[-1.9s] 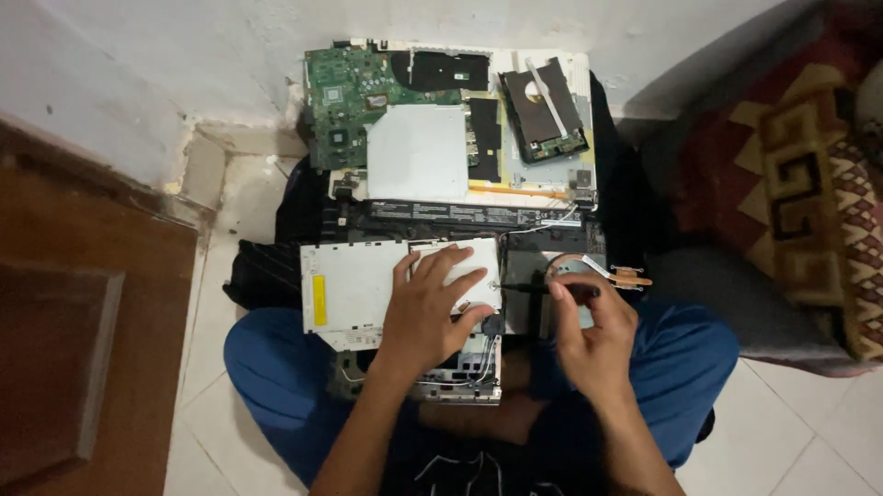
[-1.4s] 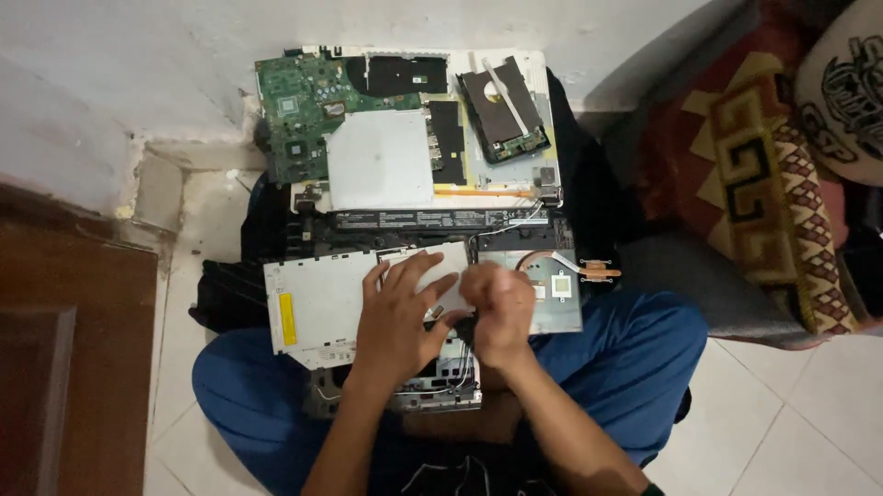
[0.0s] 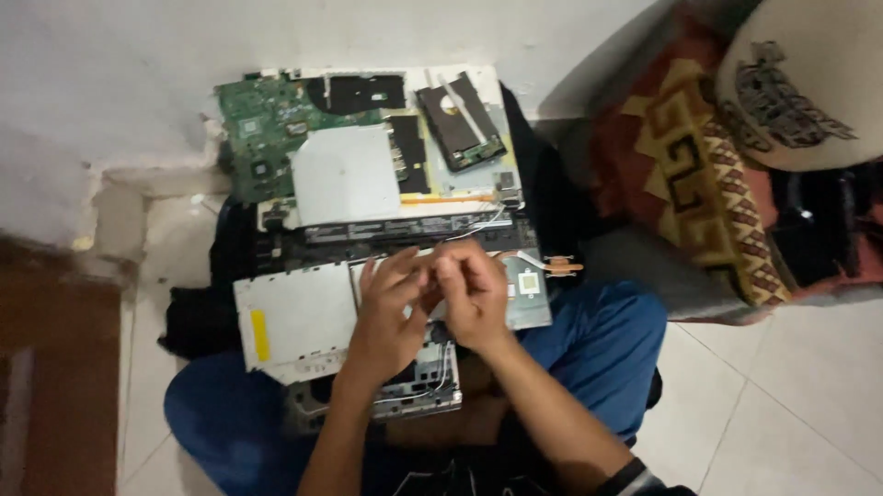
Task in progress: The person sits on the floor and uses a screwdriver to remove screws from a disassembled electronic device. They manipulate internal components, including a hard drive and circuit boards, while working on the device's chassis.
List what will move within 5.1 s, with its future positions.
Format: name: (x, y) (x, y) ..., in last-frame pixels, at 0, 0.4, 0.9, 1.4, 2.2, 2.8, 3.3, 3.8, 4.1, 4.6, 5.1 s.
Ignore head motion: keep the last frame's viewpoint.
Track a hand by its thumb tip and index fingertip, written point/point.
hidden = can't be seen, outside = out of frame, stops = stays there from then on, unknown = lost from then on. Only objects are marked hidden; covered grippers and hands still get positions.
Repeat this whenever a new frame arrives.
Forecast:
left hand: (426, 299)/(442, 294) (446, 290)/(441, 278) (446, 290)/(458, 284) (447, 296)/(446, 291) (450, 284)/(459, 283) (451, 283)/(456, 283) (454, 283)/(462, 280) (451, 283)/(460, 282) (452, 288)/(460, 285) (421, 309)/(423, 271) (423, 310)/(425, 281)
right hand: (442, 256)/(436, 273) (426, 278)/(435, 274) (444, 289)/(449, 306) (452, 285)/(459, 297) (445, 291)/(452, 287) (447, 283)/(455, 288) (453, 283)/(458, 286) (454, 281)/(455, 285) (459, 291)/(467, 297) (471, 269)/(474, 267) (474, 274)/(480, 277)

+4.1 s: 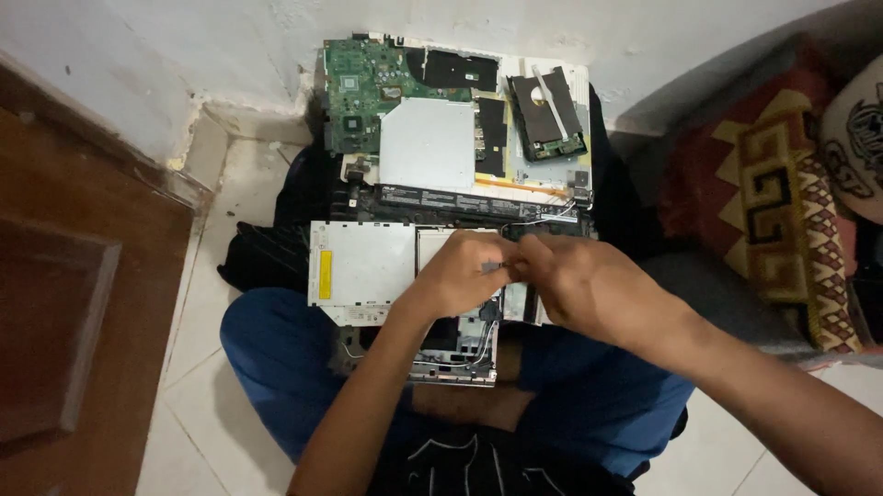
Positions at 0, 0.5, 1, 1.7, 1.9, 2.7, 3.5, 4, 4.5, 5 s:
black-handled screwdriver: hidden (528, 260) (537, 266) (531, 266) (528, 266) (530, 267) (520, 276) hidden hidden hidden
left hand: (522, 268)/(530, 267) (480, 285)/(490, 249) (481, 287)/(488, 260) (479, 286)/(485, 260) (480, 285)/(485, 261) (479, 285)/(488, 260) (478, 286)/(483, 264) (510, 277)/(496, 272) (496, 284)/(486, 276) (497, 286)/(484, 275)
right hand: (533, 271)/(539, 278) (544, 254)/(546, 253) (549, 258)/(552, 263) (546, 273)/(543, 262) (547, 273)/(540, 261) (542, 275)/(542, 266) (523, 289)/(519, 295) (499, 283)/(521, 268) (534, 272)/(515, 259) (522, 268)/(523, 251)

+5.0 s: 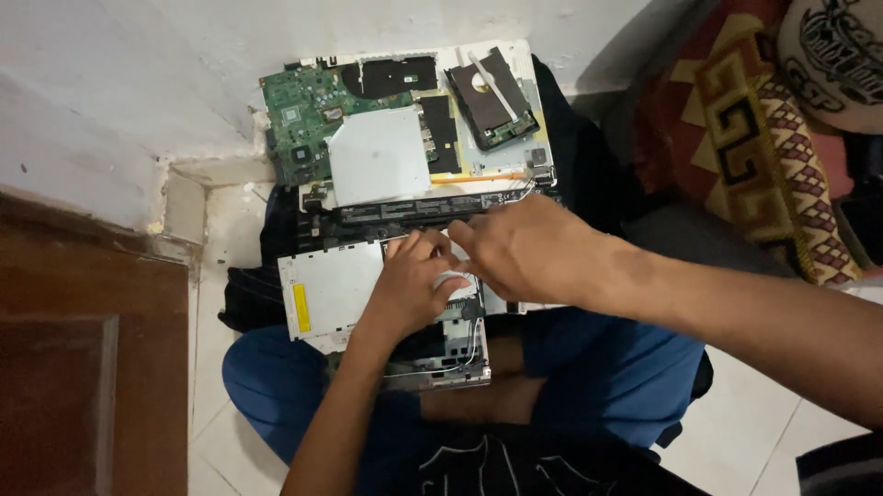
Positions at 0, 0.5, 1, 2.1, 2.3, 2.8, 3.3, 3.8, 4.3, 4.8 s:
black-handled screwdriver: hidden hidden hidden hidden hidden (474, 263) (472, 263) (485, 259) (484, 262) (490, 254)
right hand: (476, 263)/(477, 245) (481, 261)/(473, 250) (463, 267)/(476, 254) (477, 270)/(481, 270) (473, 280)/(474, 263) (468, 252)/(490, 258) (470, 268)/(480, 268) (490, 265)/(512, 254) (492, 259)/(495, 270) (497, 249)/(514, 263)

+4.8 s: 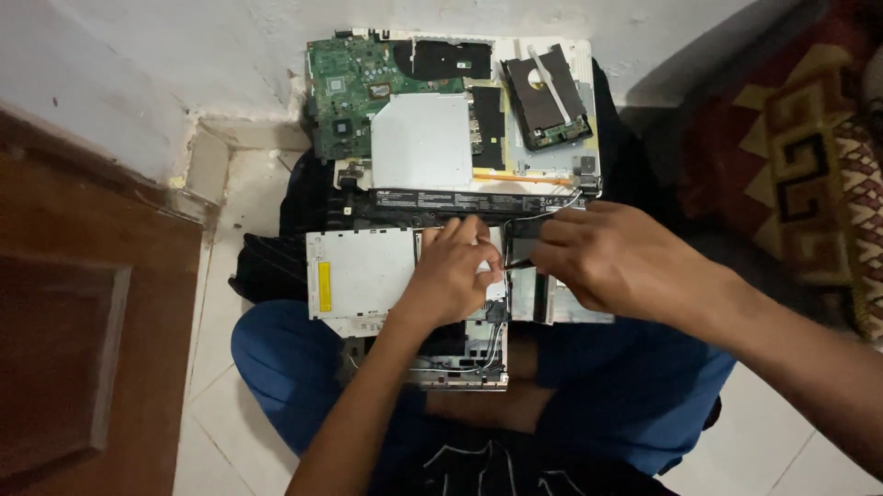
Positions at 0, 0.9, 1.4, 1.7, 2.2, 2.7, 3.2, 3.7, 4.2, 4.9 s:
black-handled screwdriver: (538, 262) (664, 383) (663, 375) stops
left hand: (494, 277)/(490, 277) (486, 281)/(498, 265) (477, 280)/(495, 271) (480, 279)/(490, 275) (472, 286)/(496, 274) (499, 277)/(502, 267) (505, 273)/(502, 267) (505, 244)/(513, 239) (464, 247)/(459, 235) (456, 240)/(458, 230)
right hand: (548, 258)/(562, 275) (669, 391)/(676, 381) (666, 382)/(672, 375) (664, 383)/(670, 372) (663, 381)/(668, 372) (663, 382)/(668, 371) (664, 380)/(667, 371) (666, 381)/(668, 374) (666, 378)/(668, 372) (669, 372)/(671, 369)

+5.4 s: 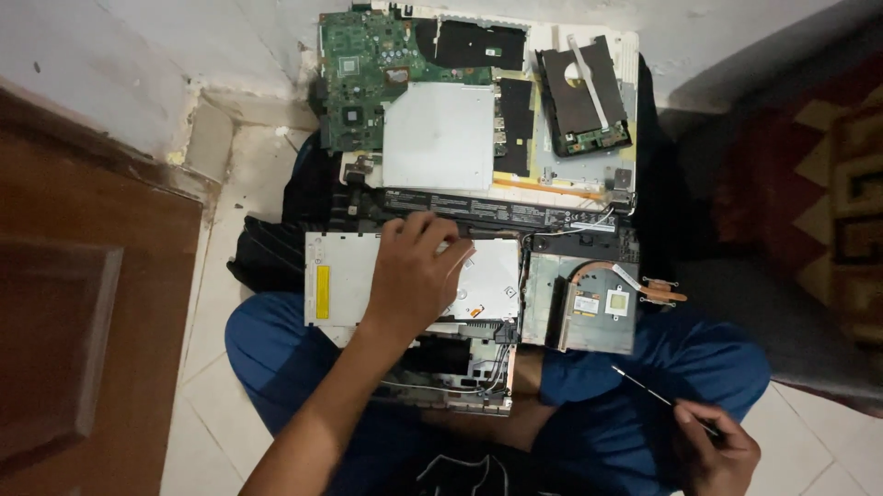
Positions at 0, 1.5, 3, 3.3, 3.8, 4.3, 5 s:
left hand: (466, 249)/(466, 247) (455, 259)/(461, 237) (530, 341)/(504, 236) (519, 331)/(509, 239) (515, 330)/(510, 243) (520, 334)/(513, 234) (474, 328)/(453, 238)

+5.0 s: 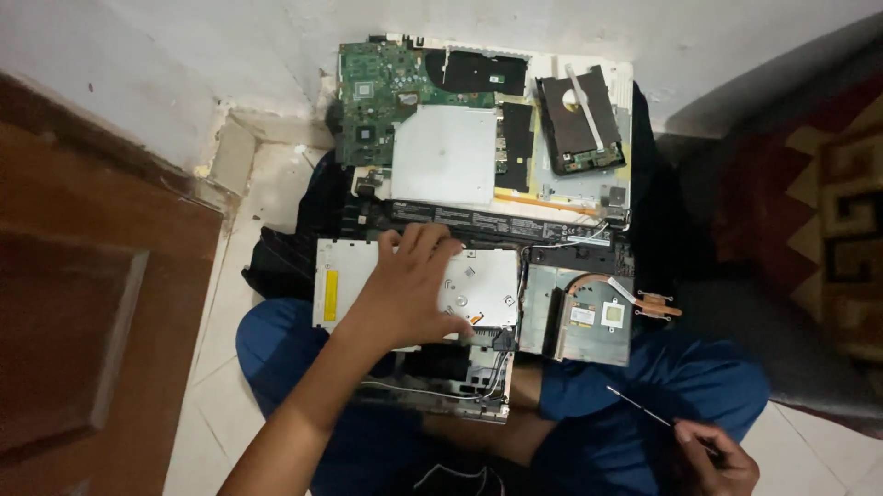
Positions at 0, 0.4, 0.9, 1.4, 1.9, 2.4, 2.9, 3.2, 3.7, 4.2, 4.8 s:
black-handled screwdriver: (668, 423) (668, 423) (669, 423) (670, 425) (670, 425) (671, 424) (671, 425) (672, 425) (680, 429) (497, 256) (473, 252)
left hand: (474, 334)/(457, 248) (472, 324)/(461, 256) (475, 324)/(450, 274) (473, 317)/(461, 271) (475, 328)/(447, 283) (474, 326)/(428, 251) (472, 326)/(429, 250) (471, 324)/(425, 250) (465, 325)/(428, 247) (451, 299)/(433, 248) (443, 295)/(432, 251)
right hand: (677, 426)/(679, 422) (675, 424)/(679, 418) (678, 424)/(678, 419) (677, 426)/(678, 419) (679, 426)/(678, 423) (679, 425)/(680, 421) (679, 424)/(681, 420) (679, 423)/(681, 420) (696, 437)/(689, 430) (509, 261)/(507, 245) (473, 257)/(483, 250)

